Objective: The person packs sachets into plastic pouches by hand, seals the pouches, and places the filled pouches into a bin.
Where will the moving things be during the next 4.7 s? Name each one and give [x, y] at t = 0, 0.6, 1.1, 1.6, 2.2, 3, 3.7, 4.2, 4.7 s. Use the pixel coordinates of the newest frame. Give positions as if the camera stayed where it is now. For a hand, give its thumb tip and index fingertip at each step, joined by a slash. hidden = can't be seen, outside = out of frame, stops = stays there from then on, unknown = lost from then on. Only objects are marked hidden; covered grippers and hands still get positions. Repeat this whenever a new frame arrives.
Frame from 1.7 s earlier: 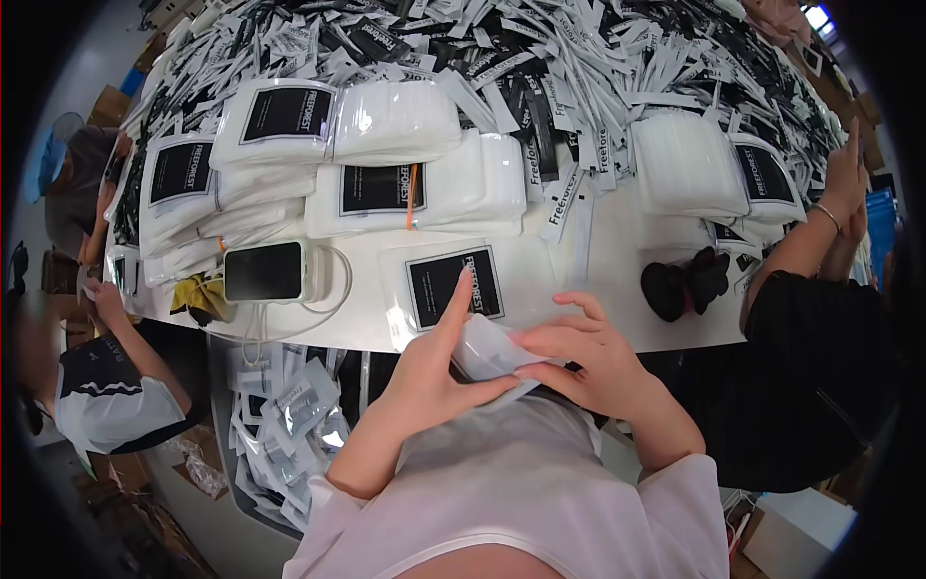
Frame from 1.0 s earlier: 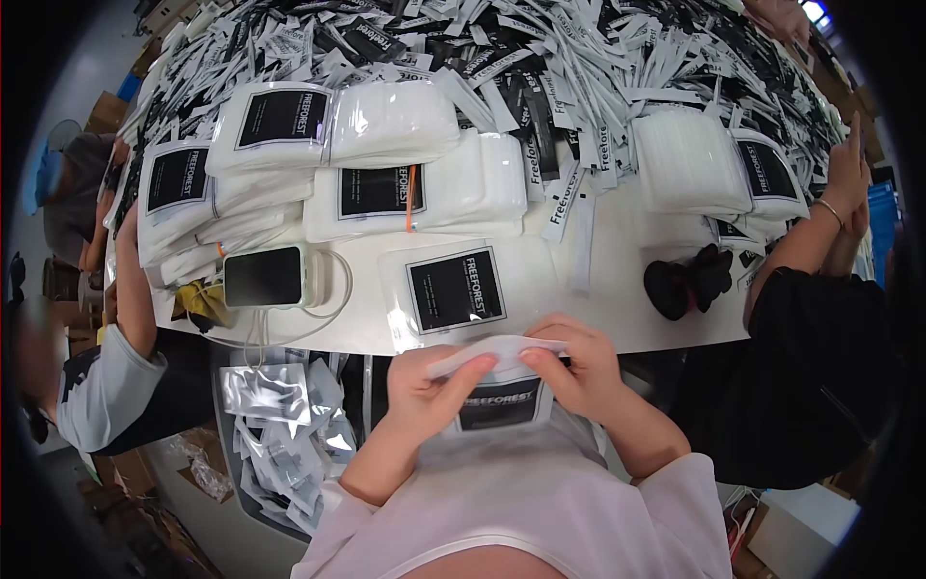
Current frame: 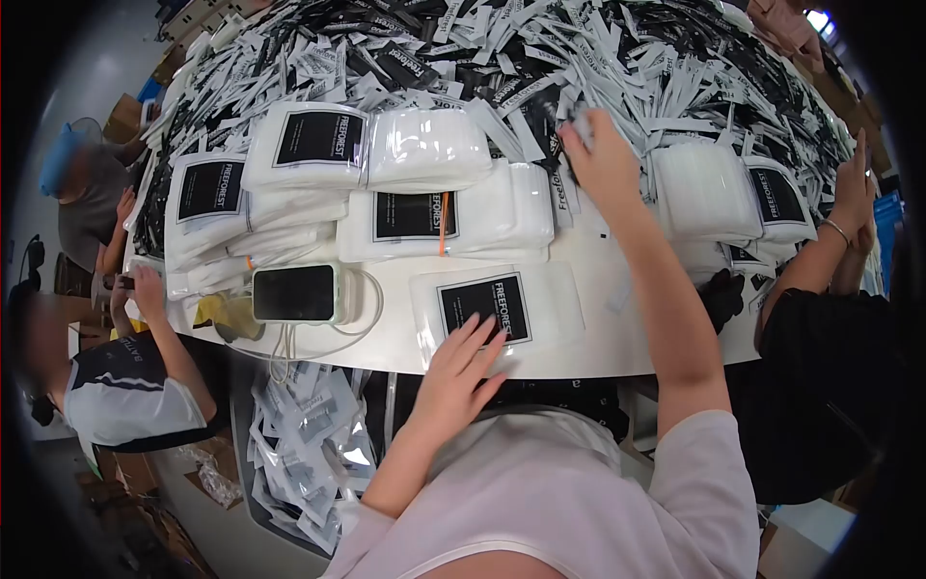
clear pouch with black label: [498, 308] [524, 328] [519, 402] [516, 385] [526, 384] [516, 387] [405, 422] [311, 440] [318, 424]
bunch of black and white sachets: [579, 133] [629, 316] [563, 407] [655, 341] [567, 352] hidden hidden hidden hidden
left hand: [502, 372]/[501, 340] [524, 373]/[533, 354] [535, 424]/[539, 352] [537, 412]/[490, 329] [554, 413]/[502, 328] [535, 402]/[498, 309] [383, 443]/[388, 419] [352, 434]/[317, 426] [328, 474]/[308, 471]
right hand: [573, 137]/[584, 136] [604, 324]/[611, 316] [535, 416]/[537, 392] [643, 340]/[624, 346] [578, 369]/[542, 318] [542, 405]/[538, 384] [532, 384]/[520, 364] [600, 318]/[579, 321] [657, 288]/[650, 269]

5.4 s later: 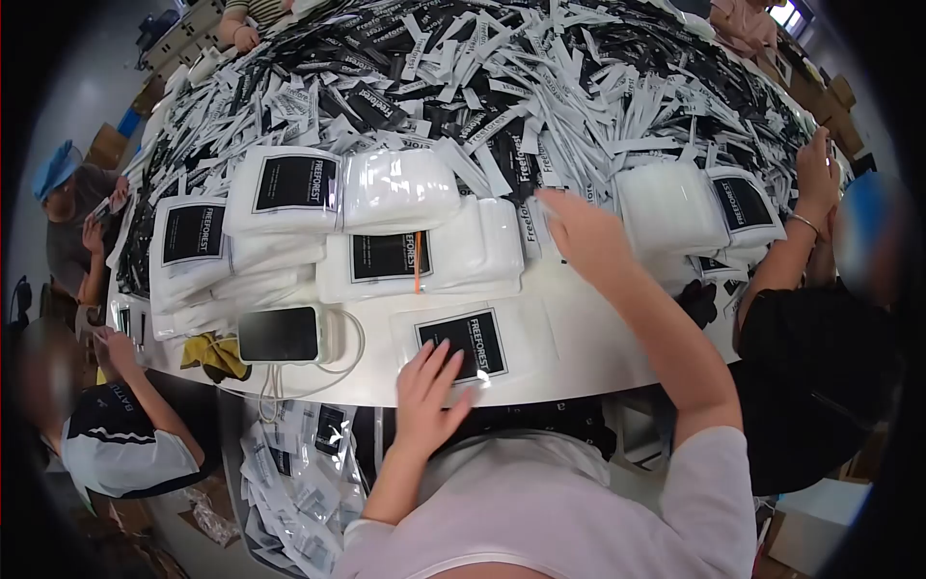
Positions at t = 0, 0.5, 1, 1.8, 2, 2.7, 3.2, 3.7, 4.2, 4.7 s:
clear pouch with black label: [475, 345] [475, 345] [475, 345] [499, 362] [489, 396] [494, 413] [527, 402] [525, 411] [526, 408] [515, 410]
bunch of black and white sachets: [550, 207] [545, 236] [582, 402] [580, 353] [556, 408] [565, 407] [613, 393] [581, 387] hidden hidden
left hand: [460, 393]/[453, 359] [482, 391]/[470, 348] [552, 424]/[551, 400] [533, 404]/[541, 380] [547, 424]/[532, 352] [527, 427]/[528, 364] [558, 424]/[522, 336] [557, 434]/[506, 341] [540, 438]/[506, 339] [504, 405]/[508, 395]
right hand: [546, 223]/[546, 206] [534, 253]/[535, 241] [552, 409]/[543, 390] [571, 356]/[573, 359] [541, 407]/[543, 384] [540, 433]/[546, 406] [589, 385]/[560, 378] [549, 405]/[554, 330] [549, 425]/[546, 411] [529, 408]/[523, 397]

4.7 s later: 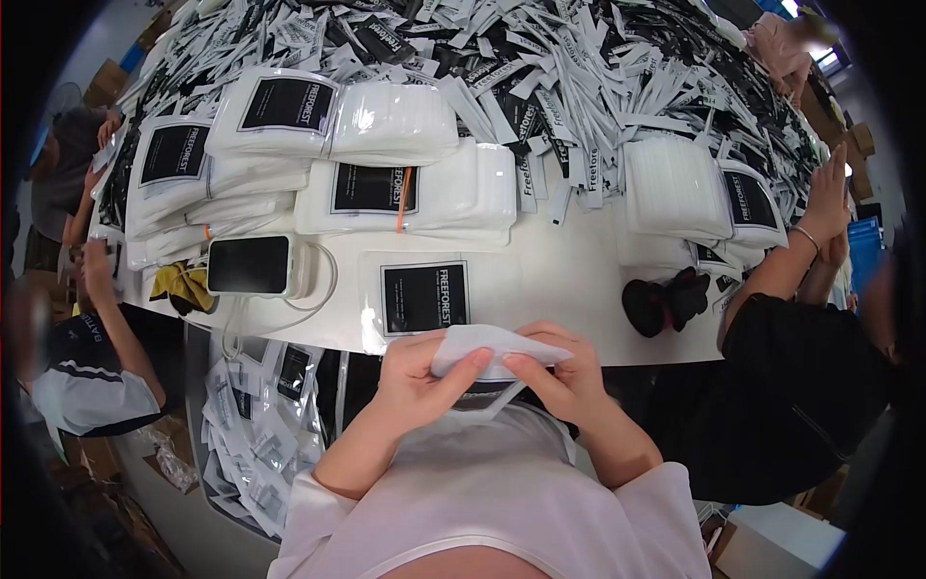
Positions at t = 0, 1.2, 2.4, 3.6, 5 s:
clear pouch with black label: [440, 297] [440, 297] [466, 335] [489, 358] [499, 367]
bunch of black and white sachets: hidden [524, 245] [559, 344] [569, 355] hidden
left hand: [479, 360]/[485, 349] [423, 355]/[422, 315] [517, 389]/[523, 332] [525, 378]/[487, 279] [467, 387]/[469, 363]
right hand: [506, 367]/[501, 355] [558, 265]/[557, 254] [525, 348]/[535, 321] [551, 344]/[517, 318] [515, 359]/[517, 354]

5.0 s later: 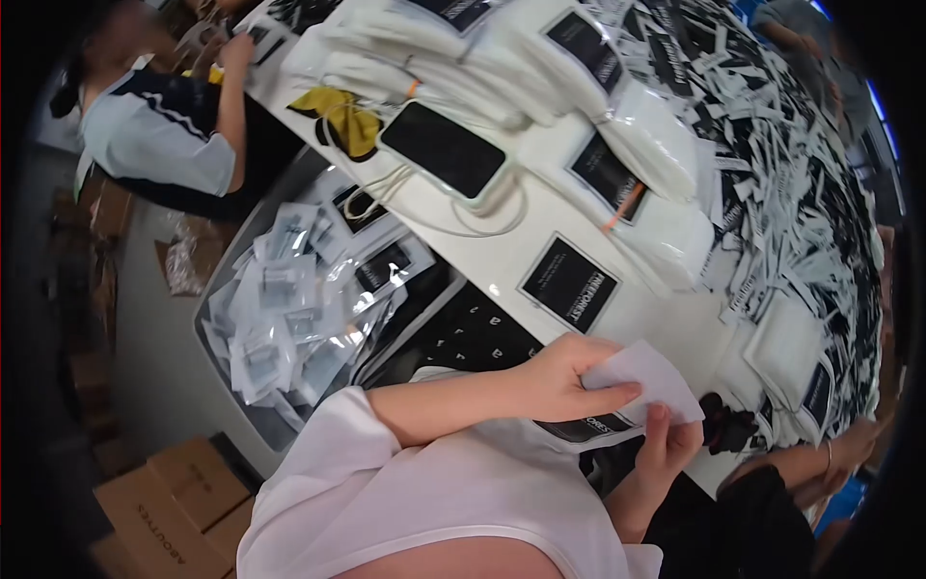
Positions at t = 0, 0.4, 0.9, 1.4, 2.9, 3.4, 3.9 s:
clear pouch with black label: [625, 398] [485, 343] hidden hidden hidden hidden hidden
clear pouch with black label: [582, 294] [582, 294] [582, 294] [582, 294] [568, 372] [575, 385] [606, 386]
bunch of black and white sachets: hidden hidden [736, 208] [761, 227] [636, 416] [643, 425] [695, 440]
left hand: [624, 403]/[637, 385] [445, 342]/[464, 331] [504, 377]/[529, 329] [593, 352]/[618, 315] [609, 422]/[659, 356] [600, 423]/[656, 375] [621, 423]/[681, 333]
right hand: [655, 401]/[653, 398] [600, 389]/[604, 363] [721, 215]/[740, 215] [748, 223]/[756, 248] [620, 406]/[630, 390] [616, 418]/[622, 409] [687, 418]/[674, 391]

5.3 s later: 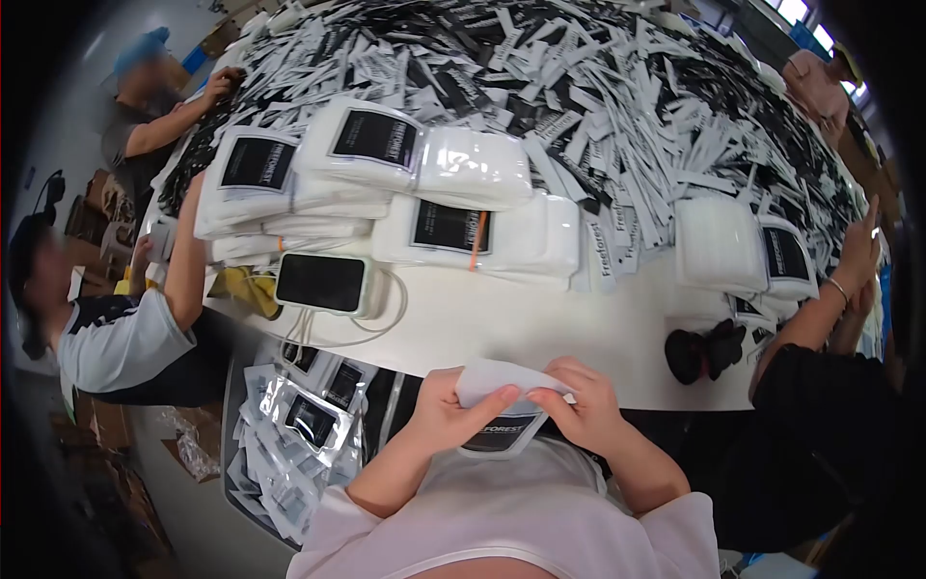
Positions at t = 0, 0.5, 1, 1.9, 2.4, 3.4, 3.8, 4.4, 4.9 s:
clear pouch with black label: [503, 405] [350, 435] [277, 451] hidden hidden hidden hidden hidden hidden
bundle of empty pouches: [420, 155] [420, 155] [420, 155] [539, 182] [554, 372] [572, 371] [570, 370] [565, 371] [559, 390]
thin grey tie band: [420, 158] hidden hidden [564, 224] [570, 383] [579, 365] [585, 336] [570, 351] [552, 372]
left hand: [504, 393]/[507, 386] [325, 426]/[331, 412] [269, 449]/[264, 436] [446, 382]/[433, 321] [514, 411]/[536, 397] [567, 380]/[562, 373] [566, 366]/[562, 363] [555, 340]/[552, 329] [540, 377]/[536, 374]
right hand: [526, 398]/[530, 386] [346, 422]/[347, 410] [377, 330]/[354, 276] [660, 261]/[640, 226] [629, 384]/[592, 386] [589, 419]/[595, 412] [597, 395]/[600, 384] [582, 399]/[588, 384] [554, 410]/[559, 402]

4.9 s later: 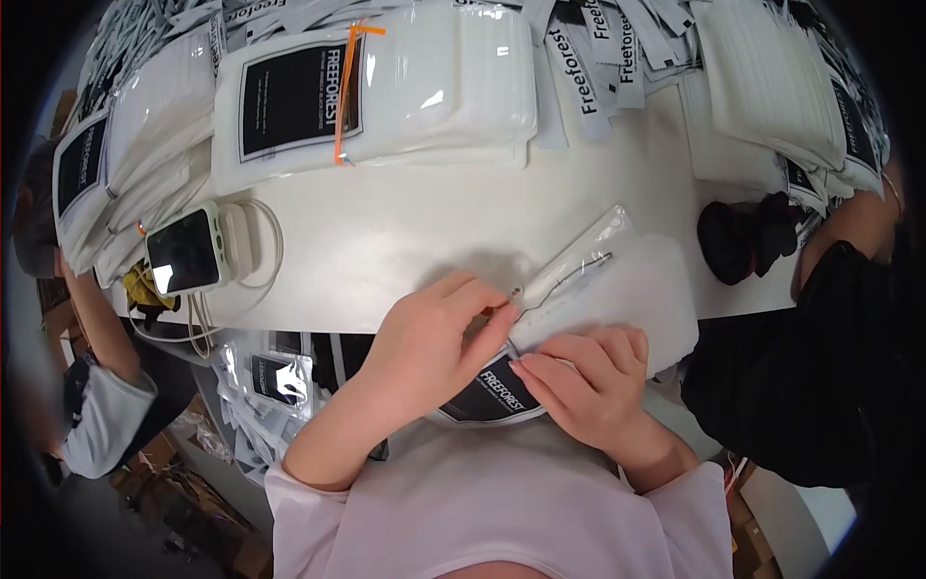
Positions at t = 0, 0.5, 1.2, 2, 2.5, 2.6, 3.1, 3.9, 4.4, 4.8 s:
bundle of empty pouches: [535, 340] [522, 358] [514, 369] [512, 365] [507, 359] [503, 367] [503, 365] [499, 379] [535, 271] [543, 263]
thin grey tie band: [518, 311] [497, 343] [488, 354] [494, 340] [488, 342] [489, 342] [487, 336] [479, 357] [553, 237] [565, 266]
left hand: [500, 316]/[493, 310] [474, 344]/[471, 348] [454, 378]/[458, 386] [467, 355]/[472, 343] [462, 358]/[449, 351] [466, 349]/[455, 339] [444, 337]/[443, 339] [380, 365]/[386, 392] [252, 205]/[262, 184] [514, 350]/[532, 286]
right hand: [532, 365]/[537, 360] [522, 376]/[535, 372] [511, 369]/[541, 307] [514, 355]/[529, 301] [517, 354]/[533, 303] [515, 353]/[532, 304] [514, 352]/[536, 300] [525, 343]/[548, 294] [557, 209]/[580, 174] [595, 286]/[596, 286]

